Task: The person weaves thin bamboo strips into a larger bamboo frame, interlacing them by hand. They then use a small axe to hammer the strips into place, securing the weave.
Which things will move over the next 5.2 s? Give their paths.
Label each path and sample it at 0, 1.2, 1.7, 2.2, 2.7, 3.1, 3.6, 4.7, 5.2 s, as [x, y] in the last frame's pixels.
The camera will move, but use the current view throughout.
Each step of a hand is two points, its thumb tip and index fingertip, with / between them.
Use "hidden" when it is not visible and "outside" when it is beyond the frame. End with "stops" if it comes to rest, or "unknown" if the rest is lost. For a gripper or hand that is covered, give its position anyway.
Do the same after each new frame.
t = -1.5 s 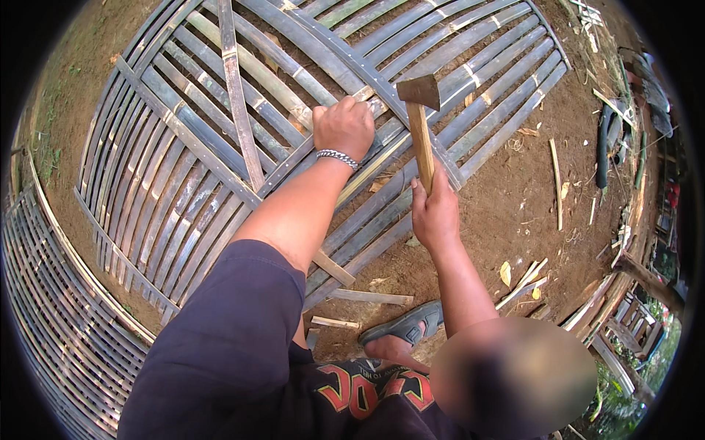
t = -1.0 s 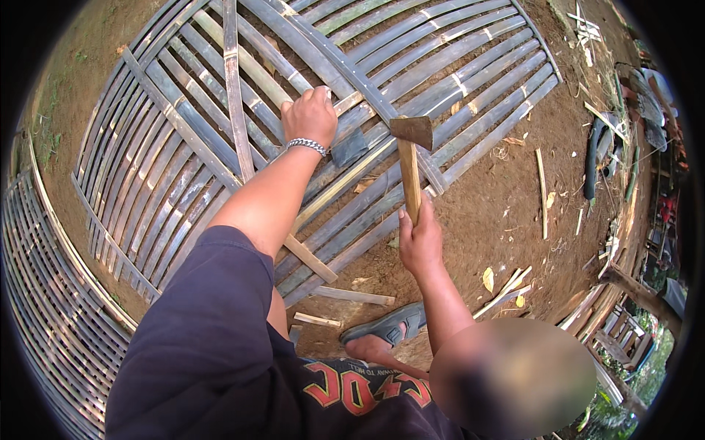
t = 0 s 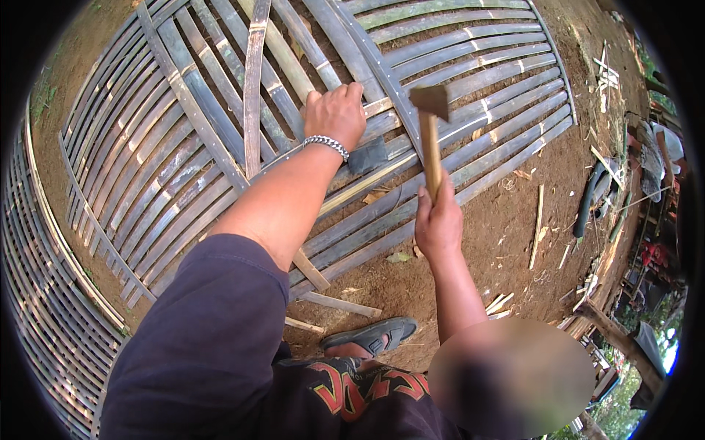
small axe with wooden handle: [430, 134] [454, 129] [504, 203] [405, 152] [467, 144] [479, 173] [431, 210] [425, 224] [418, 205]
bunch of small nails: hidden hidden hidden hidden hidden hidden hidden [356, 243] [338, 236]
left hand: [357, 96]/[356, 92] [357, 101]/[356, 97] [361, 101]/[359, 99] [358, 100]/[358, 99] [359, 99]/[359, 96] [358, 100]/[358, 96] [349, 89]/[348, 84] [368, 232]/[370, 209] [352, 240]/[357, 231]
right hand: [425, 189]/[441, 164] [432, 190]/[453, 167] [425, 196]/[446, 176] [408, 197]/[421, 181] [418, 193]/[430, 183] [410, 191]/[425, 183] [407, 248]/[420, 236] [371, 248]/[382, 242] [364, 249]/[382, 240]

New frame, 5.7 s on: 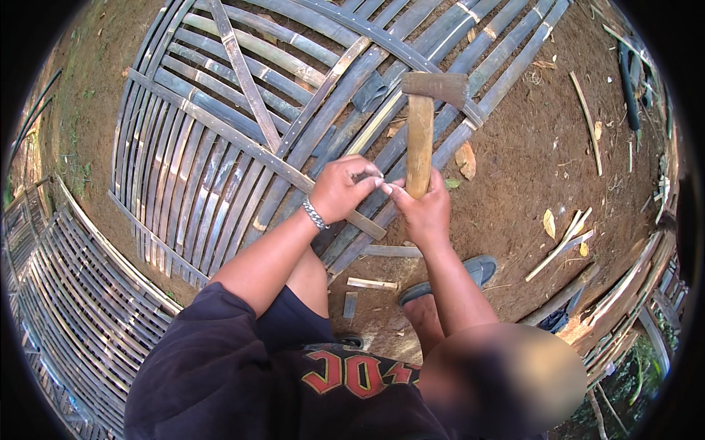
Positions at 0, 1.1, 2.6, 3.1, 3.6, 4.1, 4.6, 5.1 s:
small axe with wooden handle: [421, 123] [409, 126] [403, 91] [389, 95] [409, 90] [408, 80] [385, 96] [415, 77]
left hand: [376, 176]/[373, 173] [354, 77]/[350, 74] [363, 78]/[360, 73] [363, 79]/[361, 74] [363, 79]/[361, 75] [334, 58]/[331, 47] stops
right hand: [388, 187]/[407, 169] [382, 188]/[398, 174] [394, 147]/[408, 121] [396, 150]/[407, 124] [398, 147]/[411, 120] [401, 143]/[415, 115] [398, 149]/[411, 122] [404, 144]/[425, 119]

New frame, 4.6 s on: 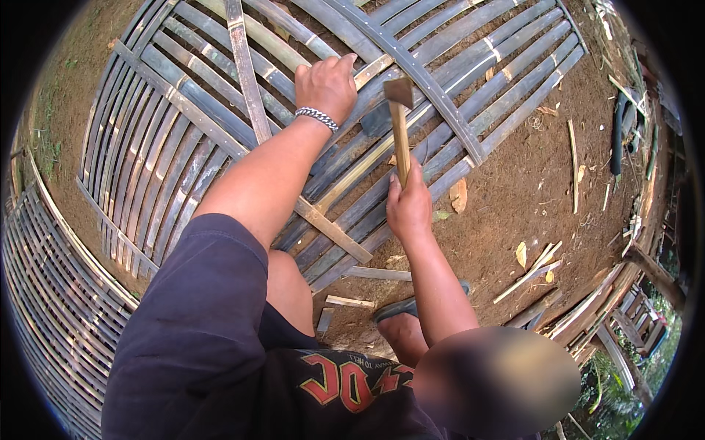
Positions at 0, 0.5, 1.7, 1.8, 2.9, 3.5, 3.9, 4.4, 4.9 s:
small axe with wooden handle: [399, 125] [442, 118] [474, 152] [433, 128] [397, 121] [418, 135] [485, 178] [476, 189] [476, 189]
left hand: [344, 75]/[349, 60] [342, 71]/[347, 58] [348, 75]/[352, 62] [349, 75]/[353, 62] [348, 76]/[353, 65] [348, 72]/[354, 61] [265, 101]/[269, 89] [261, 165]/[257, 154] [254, 168]/[249, 162]
right hand: [397, 177]/[414, 151] [408, 178]/[434, 155] [409, 173]/[423, 153] [408, 175]/[421, 155] [396, 177]/[407, 168] [406, 183]/[419, 178] [462, 207]/[482, 201] [333, 163]/[343, 148] [331, 150]/[340, 143]

